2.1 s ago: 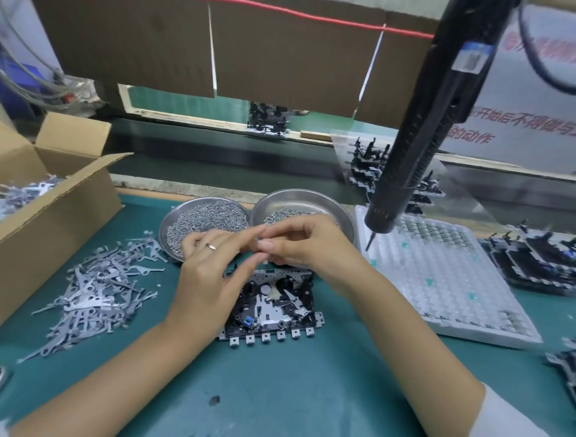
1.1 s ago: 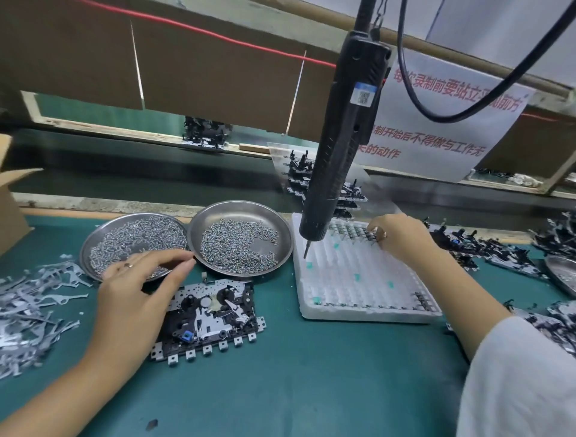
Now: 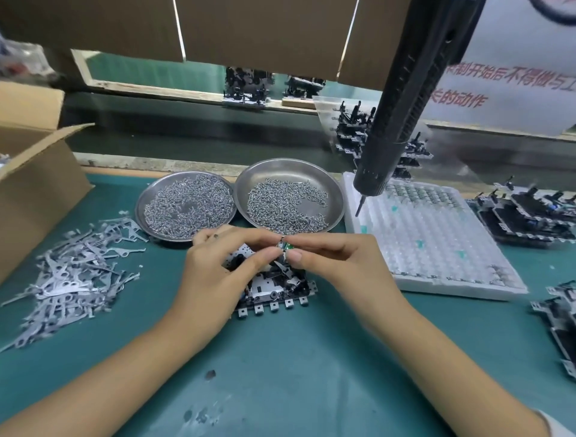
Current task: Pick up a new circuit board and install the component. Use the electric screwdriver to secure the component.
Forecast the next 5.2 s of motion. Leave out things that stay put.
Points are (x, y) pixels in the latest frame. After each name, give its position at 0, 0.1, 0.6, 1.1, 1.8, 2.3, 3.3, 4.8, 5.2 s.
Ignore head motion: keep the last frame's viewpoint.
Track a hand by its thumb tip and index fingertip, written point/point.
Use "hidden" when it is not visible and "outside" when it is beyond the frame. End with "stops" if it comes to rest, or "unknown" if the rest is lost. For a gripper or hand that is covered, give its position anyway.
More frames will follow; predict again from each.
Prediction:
black electric screwdriver: (414, 77) (414, 77) (414, 77) (414, 77) (414, 77) (414, 77) (366, 100) (365, 124) (347, 130)
small green and silver component: (284, 246) (286, 246) (282, 255) (262, 281) (256, 290) (258, 288) (263, 289) stops
left hand: (284, 250)/(286, 237) (286, 250)/(287, 238) (291, 253)/(286, 229) (248, 254)/(254, 244) (262, 303)/(266, 271) (268, 299)/(271, 278) (272, 298)/(271, 284) (267, 302)/(271, 283) (267, 303)/(270, 283)
right hand: (289, 257)/(285, 239) (289, 254)/(287, 237) (286, 260)/(278, 246) (268, 289)/(261, 281) (265, 297)/(257, 288) (272, 291)/(258, 283) (273, 148)/(303, 144) (287, 159)/(313, 154) (274, 171)/(299, 162)

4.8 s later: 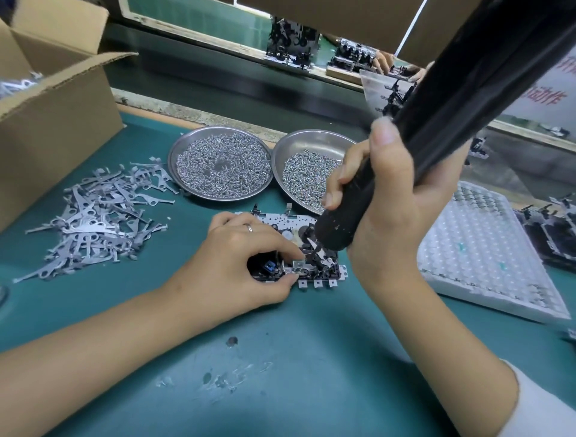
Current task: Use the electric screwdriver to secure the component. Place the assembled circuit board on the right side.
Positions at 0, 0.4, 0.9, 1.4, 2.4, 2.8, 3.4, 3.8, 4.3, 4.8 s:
black electric screwdriver: (441, 104) (418, 107) (568, 29) stops
black and silver circuit board: (293, 250) (293, 250) (281, 247) (419, 331) outside stops
black and silver circuit board: hidden hidden hidden (464, 144) (464, 144) (453, 117) (435, 76) (322, 224) (302, 251) (304, 250)
left hand: (299, 279)/(305, 260) (298, 280)/(303, 260) (249, 193)/(270, 183) (281, 229)/(296, 211) (339, 130)/(336, 121) unknown
right hand: (371, 123)/(395, 124) (349, 136)/(373, 131) (233, 257)/(281, 194) (385, 353)/(409, 260) (345, 231)/(349, 232) (359, 223)/(360, 202) (355, 227)/(368, 184) (409, 216)/(409, 188) (287, 289)/(289, 247) (287, 284)/(294, 241)

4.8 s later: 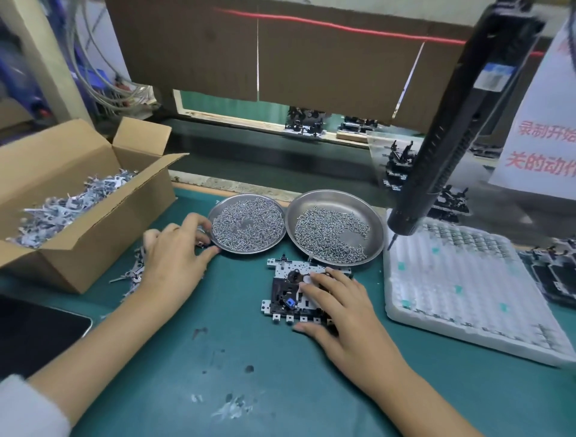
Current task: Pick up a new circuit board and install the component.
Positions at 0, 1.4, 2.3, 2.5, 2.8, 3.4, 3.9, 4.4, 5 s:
flat gray metal lever: (203, 243) (305, 297) (309, 302) stops
left hand: (221, 244)/(212, 229) (308, 297)/(308, 299) (310, 304)/(309, 308) (313, 305)/(312, 300) (258, 235)/(259, 222) (252, 225)/(257, 219) (252, 234)/(260, 218) (254, 238)/(260, 215) (251, 233)/(261, 209)
right hand: (295, 323)/(302, 285) (323, 296)/(315, 288) (335, 289)/(330, 293) (337, 287)/(332, 291) (343, 282)/(336, 287) (341, 283)/(337, 292) stops

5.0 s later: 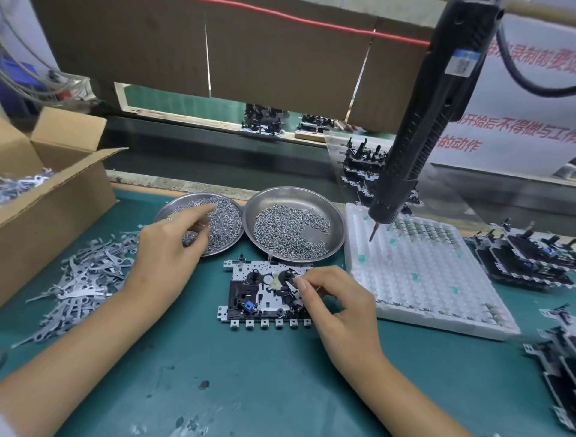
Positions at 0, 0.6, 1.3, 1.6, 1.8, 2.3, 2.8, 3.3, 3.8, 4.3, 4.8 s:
left hand: (205, 233)/(215, 206) (211, 227)/(212, 224) (271, 266)/(270, 252) (278, 267)/(273, 245) (277, 267)/(270, 242) (277, 267)/(270, 245) (277, 268)/(271, 249) (282, 274)/(285, 259) (262, 254)/(268, 245) (260, 255)/(265, 242) (263, 259)/(267, 244)
right hand: (299, 280)/(295, 290) (304, 242)/(306, 245) (307, 234)/(301, 226) (287, 239)/(289, 228) (278, 260)/(277, 247) (280, 261)/(279, 249) (282, 263)/(281, 251) (290, 278)/(281, 259) (460, 241)/(442, 237) (451, 236)/(420, 223) (440, 245)/(428, 250)

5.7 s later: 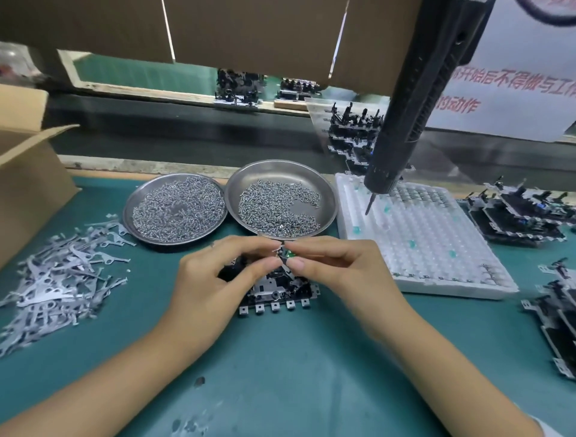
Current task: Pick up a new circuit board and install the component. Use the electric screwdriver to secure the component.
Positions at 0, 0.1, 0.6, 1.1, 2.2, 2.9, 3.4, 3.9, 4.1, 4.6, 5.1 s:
black electric screwdriver: (421, 77) (421, 77) (421, 77) (421, 77) (421, 77) (410, 45) (345, 119) (334, 123) (337, 122) (340, 124) (348, 127)
small green and silver component: (285, 253) (286, 255) (287, 258) (270, 267) (258, 290) (267, 290) (263, 291) (259, 294) (259, 293) (262, 292) (267, 289)
left hand: (278, 263)/(283, 243) (283, 263)/(285, 247) (284, 266)/(286, 250) (277, 276)/(274, 242) (266, 301)/(270, 271) (273, 301)/(274, 286) (269, 299)/(269, 283) (271, 299)/(262, 283) (270, 301)/(262, 285) (269, 300)/(265, 290) (268, 300)/(270, 282)
right hand: (289, 264)/(285, 248) (287, 265)/(283, 249) (285, 263)/(280, 242) (278, 276)/(270, 262) (269, 294)/(259, 283) (346, 92)/(431, 31) (286, 146)/(304, 152) (273, 158)/(294, 165) (273, 159)/(294, 166) (269, 167)/(290, 172) (287, 162)/(307, 164)

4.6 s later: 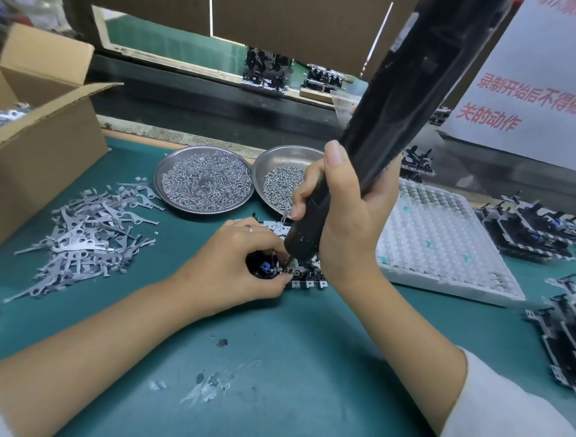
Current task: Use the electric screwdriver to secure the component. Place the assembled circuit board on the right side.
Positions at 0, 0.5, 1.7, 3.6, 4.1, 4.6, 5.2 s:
black electric screwdriver: (396, 113) (398, 118) (514, 53) stops
black and silver circuit board: (283, 255) (283, 255) (393, 336) outside outside outside hidden
black and silver circuit board: (411, 163) (411, 163) (411, 163) (411, 163) (398, 138) (385, 112) (280, 245)
left hand: (292, 277)/(289, 266) (291, 277)/(295, 260) (250, 200)/(263, 193) (314, 156)/(324, 144) unknown
right hand: (325, 144)/(340, 153) (340, 143)/(355, 148) (361, 352)/(381, 265) (349, 238)/(341, 222) (340, 238)/(336, 214) (359, 226)/(347, 197) (321, 265)/(323, 237)

